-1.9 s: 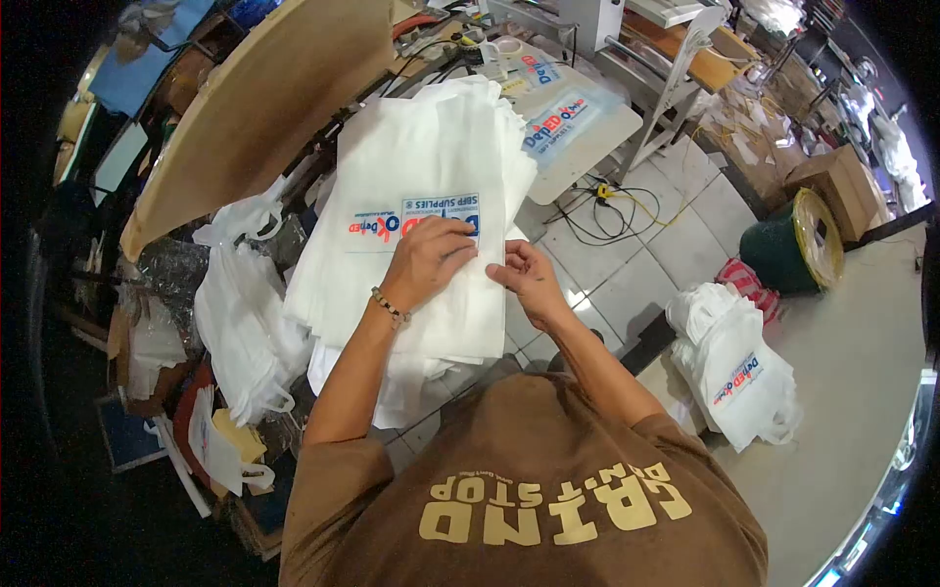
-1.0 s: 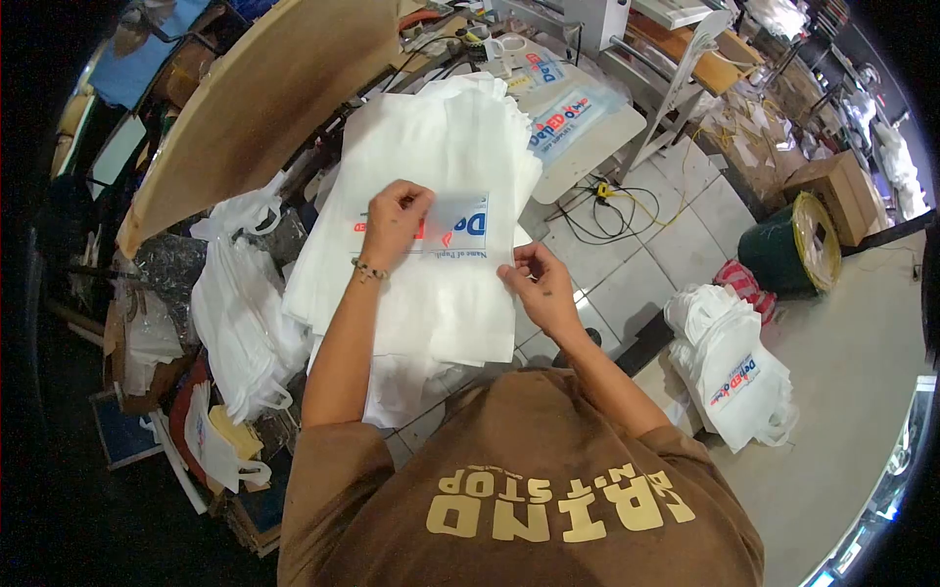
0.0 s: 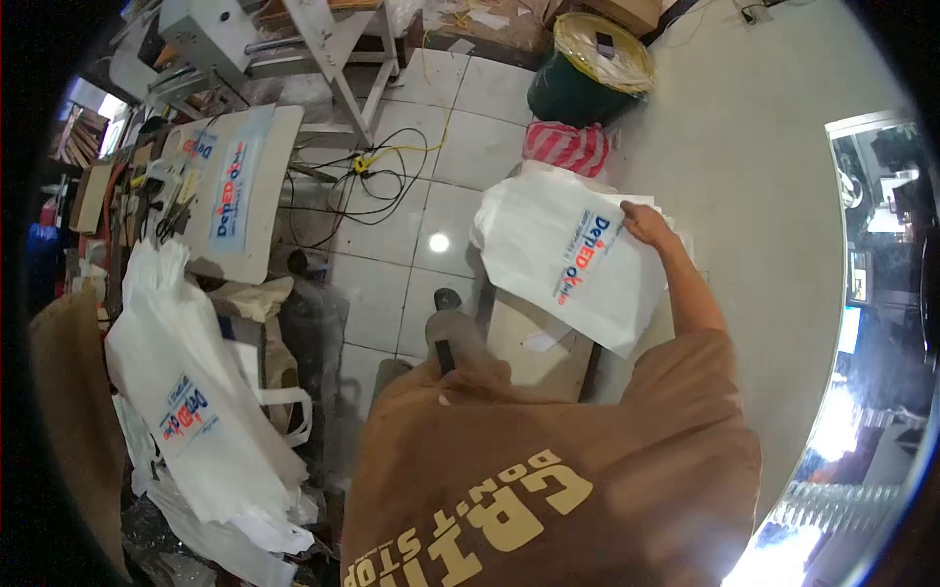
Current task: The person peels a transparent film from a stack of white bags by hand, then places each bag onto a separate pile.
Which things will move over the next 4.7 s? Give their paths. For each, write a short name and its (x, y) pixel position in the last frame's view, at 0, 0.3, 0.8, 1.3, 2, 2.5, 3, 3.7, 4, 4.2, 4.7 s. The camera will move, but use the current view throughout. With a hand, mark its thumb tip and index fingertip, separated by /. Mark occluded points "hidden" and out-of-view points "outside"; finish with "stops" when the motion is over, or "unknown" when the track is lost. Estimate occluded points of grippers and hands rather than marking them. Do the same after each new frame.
white printed bag: (576, 258) (580, 234) (583, 239) (583, 239) (583, 239) (583, 239) (583, 239) hidden hidden hidden hidden
white printed bag: (188, 404) (188, 404) (188, 404) (188, 404) (188, 404) (200, 409) (177, 411) (559, 217) (571, 231) (578, 227) (589, 217)
transparent film: (186, 409) (186, 409) (186, 409) (186, 409) (186, 409) (183, 407) outside hidden hidden hidden hidden
left hand: (252, 551)/(251, 552) (300, 542)/(300, 545) (312, 581)/(314, 586) (215, 394)/(187, 397) (214, 417)/(204, 408) (142, 407)/(143, 404) outside (206, 419)/(186, 406) (197, 422)/(173, 416) (235, 306)/(206, 293) (552, 188)/(521, 169)
right hand: (625, 217)/(623, 207) (629, 209)/(627, 199) (537, 257)/(561, 231) (362, 285)/(358, 270) (232, 414)/(208, 368) (234, 417)/(216, 388) (199, 399)/(177, 388) (613, 208)/(601, 200) (629, 195)/(624, 189) (623, 179)/(627, 161) (626, 267)/(647, 281)

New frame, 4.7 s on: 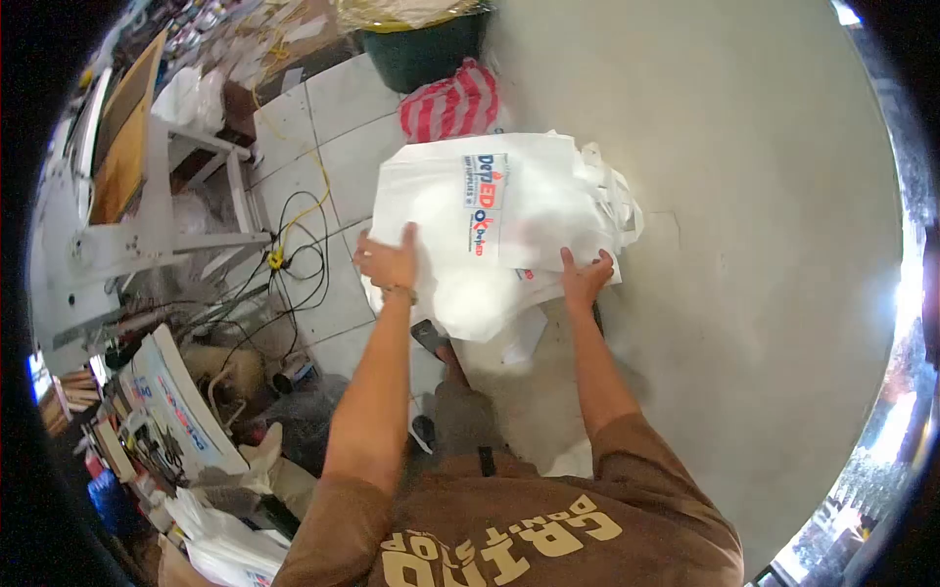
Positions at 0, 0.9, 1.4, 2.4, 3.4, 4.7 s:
white printed bag: (482, 220) (512, 237) (500, 237) (485, 241) stops
white printed bag: (235, 550) (235, 550) (235, 550) (235, 550) (235, 550) outside
transparent film: (264, 580) (264, 580) (264, 580) (264, 580) (264, 580) outside
left hand: (412, 225)/(366, 229) (480, 250)/(461, 228) (488, 207)/(472, 162) (400, 425)/(393, 427) outside outside
right hand: (563, 248)/(601, 248) (564, 293)/(583, 302) (498, 274)/(514, 275) (444, 358)/(468, 367) (296, 586)/(275, 570) (285, 586)/(259, 575)

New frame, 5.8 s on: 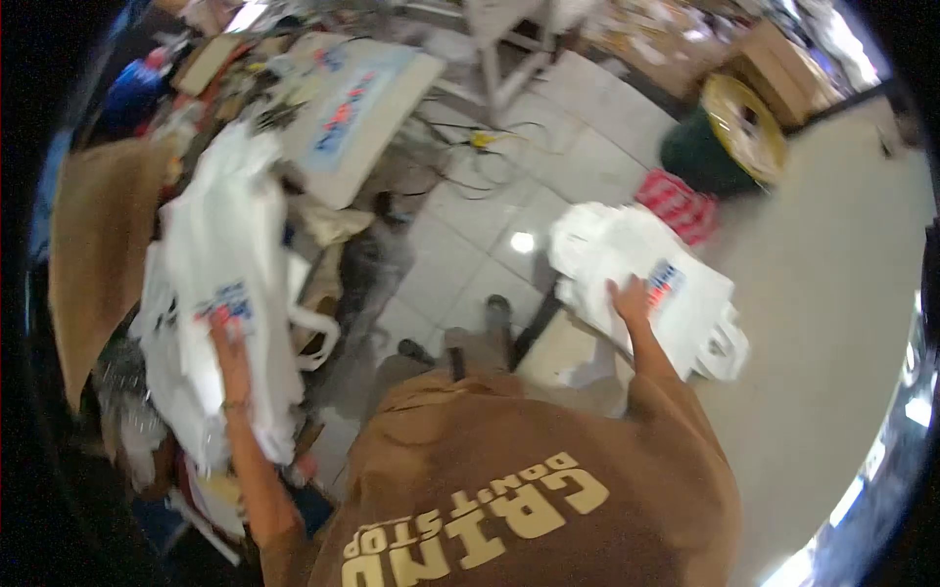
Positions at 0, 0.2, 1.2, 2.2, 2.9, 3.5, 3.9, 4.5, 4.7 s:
white printed bag: (656, 289) (649, 309) (649, 309) (649, 309) hidden hidden hidden hidden hidden
white printed bag: (228, 301) (228, 301) (228, 301) (476, 238) (641, 288) (619, 311) stops
transparent film: (223, 311) (223, 311) (223, 311) (190, 489) hidden hidden hidden hidden hidden
left hand: (238, 326)/(215, 307) (253, 327)/(220, 308) (244, 329)/(241, 322) (174, 433)/(160, 439) (246, 317)/(225, 300) (270, 337)/(246, 304) (264, 335)/(258, 327) (201, 294)/(205, 294) (169, 323)/(170, 324)
right hand: (618, 277)/(638, 270) (563, 258)/(573, 254) (279, 318)/(288, 316) (574, 198)/(571, 192) (682, 263)/(692, 253) (287, 324)/(285, 289) (288, 328)/(285, 312) (292, 328)/(289, 307) (288, 327)/(286, 304)

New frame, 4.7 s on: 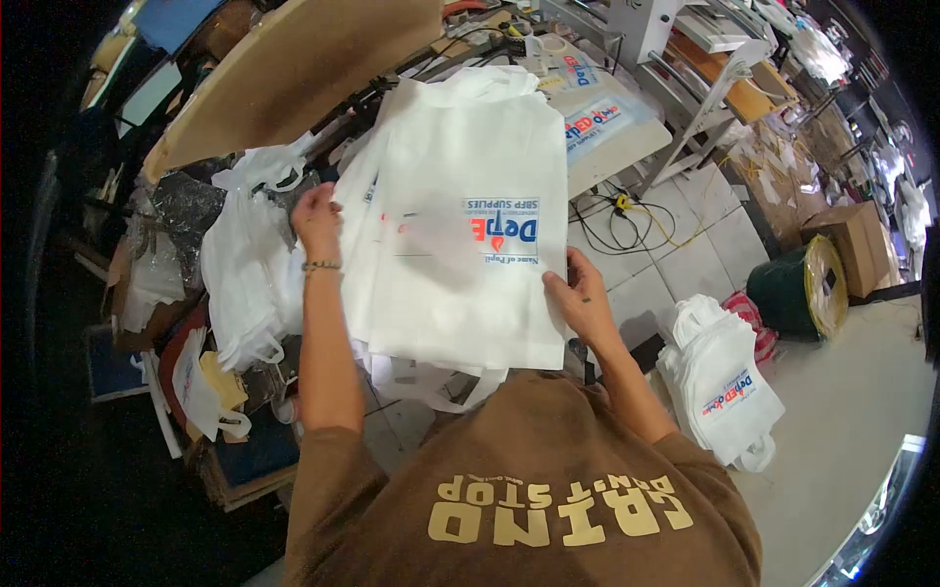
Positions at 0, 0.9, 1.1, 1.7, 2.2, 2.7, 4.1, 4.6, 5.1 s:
white printed bag: (467, 235) (465, 236) (465, 238) (586, 209) (734, 387) (738, 384) (718, 398) stops
transparent film: (419, 235) (462, 235) (448, 241) (396, 343) hidden hidden hidden hidden hidden
white printed bag: hidden hidden hidden (405, 222) (405, 222) (405, 222) (446, 234) stops
transparent film: hidden hidden hidden (413, 231) (413, 231) (413, 231) (448, 228) (434, 232) (462, 407)
left hand: (331, 182)/(330, 185) (417, 226)/(417, 224) (451, 267)/(452, 264) (374, 301)/(368, 267) (422, 292)/(411, 235) (415, 278)/(401, 233) (387, 212)/(380, 187) (427, 282)/(426, 279) (388, 417)/(398, 409)
right hand: (546, 271)/(546, 249) (543, 267)/(559, 237) (542, 267)/(558, 239) (653, 229)/(654, 213) (770, 384)/(765, 378) (732, 372)/(748, 370) (497, 297)/(534, 265) (507, 287)/(536, 264) (526, 268)/(544, 266)

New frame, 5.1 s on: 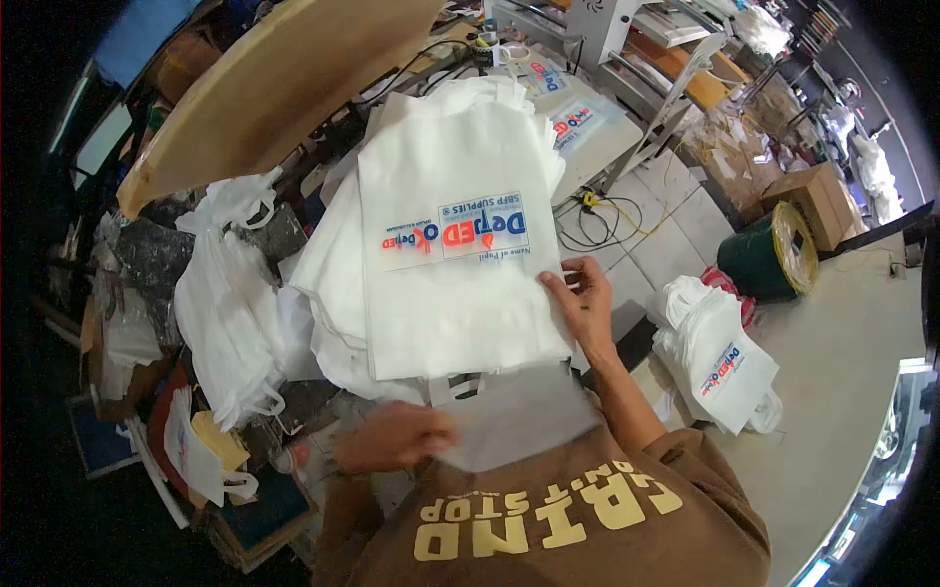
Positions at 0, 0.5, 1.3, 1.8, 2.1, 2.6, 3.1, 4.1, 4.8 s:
white printed bag: (458, 242) (540, 237) (729, 356) (729, 358) (738, 354) (729, 353) stops
white printed bag: hidden (369, 234) (369, 234) (369, 234) (378, 230) (459, 241) (478, 239) (485, 233) (489, 234)
transparent film: hidden hidden (497, 227) (497, 227) (497, 227) (497, 227) (487, 227) (477, 226) (487, 228)
left hand: (443, 444)/(449, 434) (403, 291)/(383, 262) (388, 277)/(372, 253) (425, 274)/(396, 248) (427, 270)/(394, 245) (444, 246)/(407, 219) (483, 258)/(486, 254) (430, 234)/(421, 207) (556, 244)/(551, 234)
right hand: (547, 271)/(562, 267) (629, 246)/(637, 241) (753, 350)/(767, 339) (680, 358)/(697, 350) (695, 346)/(711, 341) (586, 277)/(587, 237) (584, 275)/(591, 249) (586, 278)/(589, 254) (584, 257)/(580, 228)

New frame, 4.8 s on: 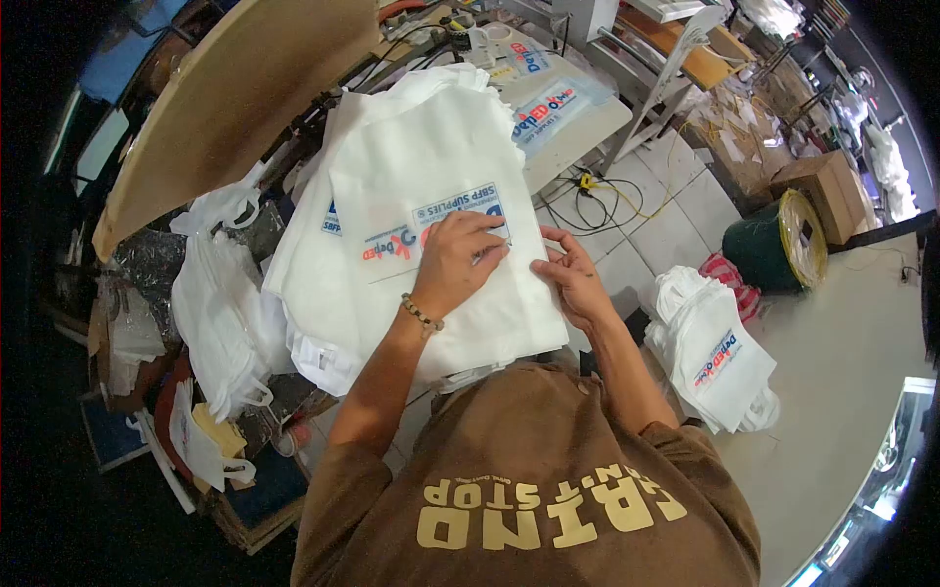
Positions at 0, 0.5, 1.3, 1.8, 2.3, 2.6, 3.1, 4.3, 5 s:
white printed bag: (438, 238) (437, 240) (472, 239) (713, 365) stops
transparent film: (433, 233) (441, 235) (289, 245) hidden hidden hidden hidden hidden hidden
white printed bag: hidden hidden (369, 246) (369, 246) (369, 246) (369, 246) (369, 246) (429, 246) (427, 244)
transparent film: hidden hidden hidden (417, 237) (417, 237) (417, 237) (417, 237) (380, 227) (405, 243)
left hand: (502, 249)/(497, 239) (468, 217)/(463, 220) (232, 217)/(233, 210) (272, 375)/(262, 372) (306, 433)/(297, 437) (328, 433)/(323, 437) (240, 339)/(237, 337) (369, 252)/(372, 248) (432, 304)/(440, 298)
right hand: (534, 263)/(534, 229) (531, 265)/(534, 227) (589, 254)/(596, 249) (777, 358)/(777, 353) (741, 338)/(759, 330) (683, 320)/(705, 332) (680, 290)/(686, 286) (499, 288)/(507, 250) (498, 291)/(506, 254)

